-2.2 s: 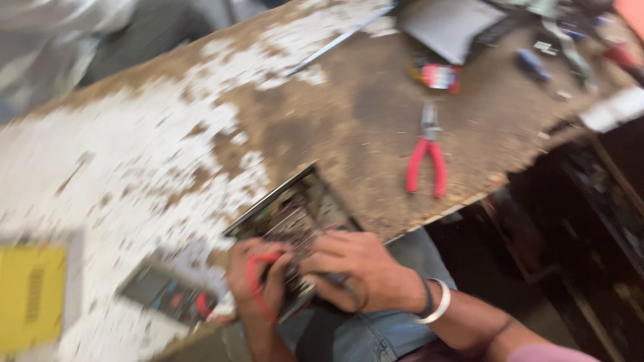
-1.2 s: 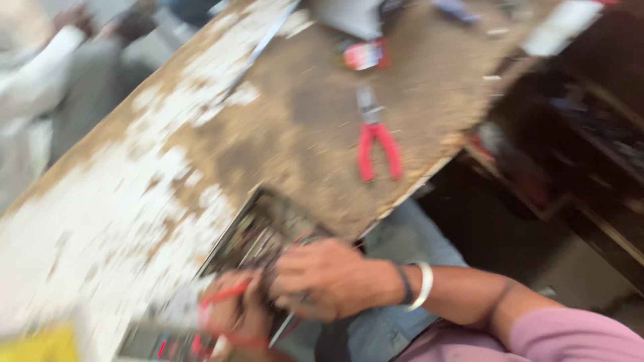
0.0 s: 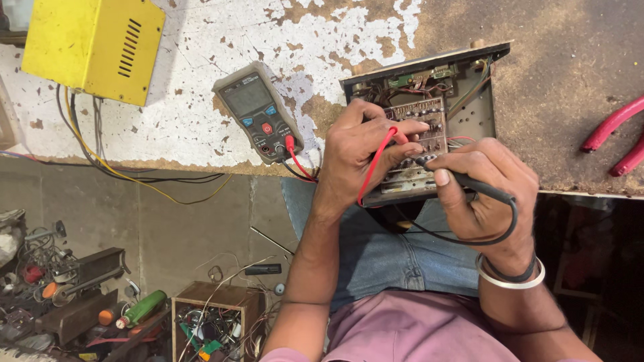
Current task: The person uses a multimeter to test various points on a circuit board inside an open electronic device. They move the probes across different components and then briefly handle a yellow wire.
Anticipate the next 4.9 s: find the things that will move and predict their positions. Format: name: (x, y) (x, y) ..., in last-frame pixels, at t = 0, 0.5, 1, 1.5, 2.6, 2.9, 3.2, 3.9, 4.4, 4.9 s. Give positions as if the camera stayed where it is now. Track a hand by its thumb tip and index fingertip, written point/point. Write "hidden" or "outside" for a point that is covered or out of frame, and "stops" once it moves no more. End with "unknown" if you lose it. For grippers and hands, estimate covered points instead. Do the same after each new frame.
left hand: (421, 151)/(414, 136) (424, 150)/(422, 124) (424, 147)/(422, 130) (427, 149)/(425, 132) stops

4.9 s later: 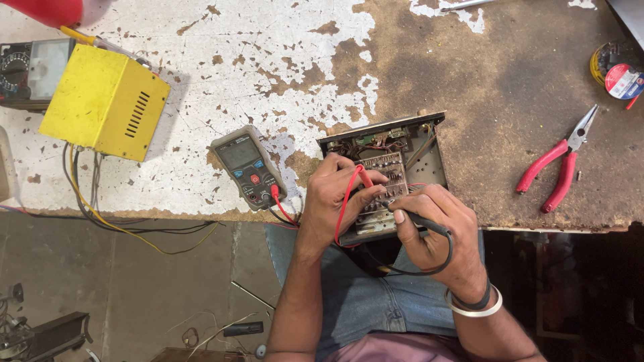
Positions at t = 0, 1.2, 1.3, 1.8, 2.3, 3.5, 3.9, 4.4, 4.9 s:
red multimeter probe: (365, 178) (365, 177) (352, 178) (318, 177) (333, 178) (315, 175) (314, 169) (317, 167) (332, 171)
black multimeter probe: (423, 221) (503, 162) (503, 163) (491, 168) (466, 176) (468, 172) (466, 171) stops
left hand: (383, 192)/(381, 180) (385, 191)/(380, 177) (378, 191)/(373, 176) (343, 170)/(345, 153) (358, 177)/(359, 161) (340, 172)/(345, 152) (336, 168)/(342, 148) (340, 166)/(346, 147) (352, 166)/(354, 143)
right hand: (396, 210)/(396, 205) (507, 159)/(491, 164) (508, 160)/(492, 166) (482, 163)/(475, 163) (448, 173)/(445, 170) (453, 168)/(448, 168) (450, 168)/(446, 167) stops

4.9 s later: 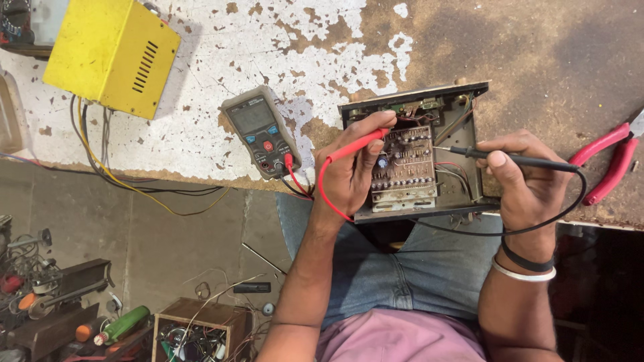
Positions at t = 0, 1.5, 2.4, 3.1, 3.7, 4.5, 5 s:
red multimeter probe: (358, 144) (365, 140) (361, 149) (363, 166) (355, 158) (297, 39) (321, 87)
black multimeter probe: (508, 158) (507, 156) (554, 151) (569, 161) (602, 177) (579, 184) (574, 160)
left hand: (382, 140)/(386, 114) (391, 133)/(395, 114) (383, 145)/(387, 126) (402, 149)/(398, 131) (395, 147)/(395, 133) (308, 75)/(348, 68) (320, 118)/(349, 116)
right hand: (490, 151)/(484, 150) (493, 151)/(485, 146) (544, 147)/(536, 131) (567, 125)/(568, 128) outside/(576, 134) (614, 187)/(551, 165) (578, 186)/(555, 171)

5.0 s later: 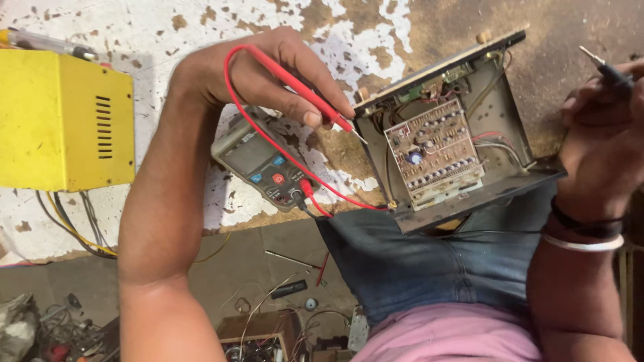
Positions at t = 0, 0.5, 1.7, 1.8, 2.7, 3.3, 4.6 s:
red multimeter probe: (305, 93) (319, 91) (338, 100) (315, 85) (359, 124) (367, 133) (368, 129)
black multimeter probe: (616, 76) (518, 226) (512, 207) (511, 206) (503, 202) (486, 204) (480, 210)
left hand: (316, 130)/(348, 115) (333, 131)/(351, 107) (311, 123)/(359, 100) (310, 108)/(356, 83) (336, 106)/(357, 87) (341, 133)/(359, 110) (342, 117)/(365, 104)
right hand: (630, 105)/(592, 95) (483, 219)/(493, 194) (451, 183)/(461, 175) (452, 183)/(462, 176) (453, 185)/(461, 176) (441, 191)/(442, 175) (437, 195)/(438, 182)

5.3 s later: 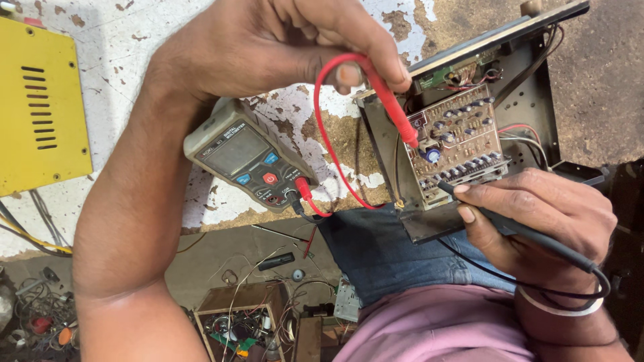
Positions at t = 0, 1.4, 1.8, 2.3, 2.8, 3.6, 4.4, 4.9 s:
red multimeter probe: (392, 106) (388, 119) (387, 132) (389, 132) (387, 135) (386, 141) stops
left hand: (359, 84)/(391, 73) (352, 106)/(390, 87) (344, 129)/(377, 107) (347, 123)/(375, 102) (346, 125)/(373, 110) (343, 122)/(370, 110) (341, 130)/(370, 119) (344, 127)/(371, 117)

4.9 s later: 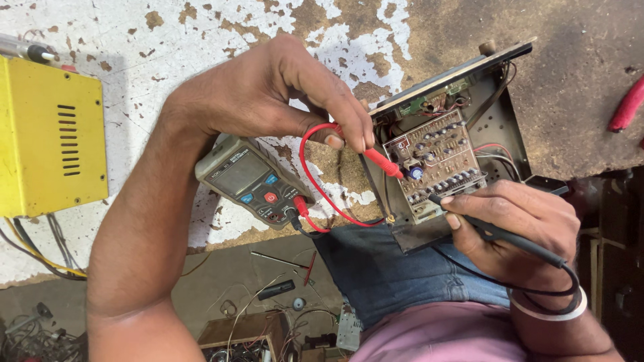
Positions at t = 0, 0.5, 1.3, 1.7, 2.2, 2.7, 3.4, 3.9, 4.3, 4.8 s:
red multimeter probe: (376, 157) (380, 156) (362, 152) (366, 151) (367, 151) (366, 149) (368, 148) (373, 153) stops
black multimeter probe: (496, 230) (497, 228) (487, 213) (494, 222) (496, 225) (493, 221) (493, 223) (497, 231) stops

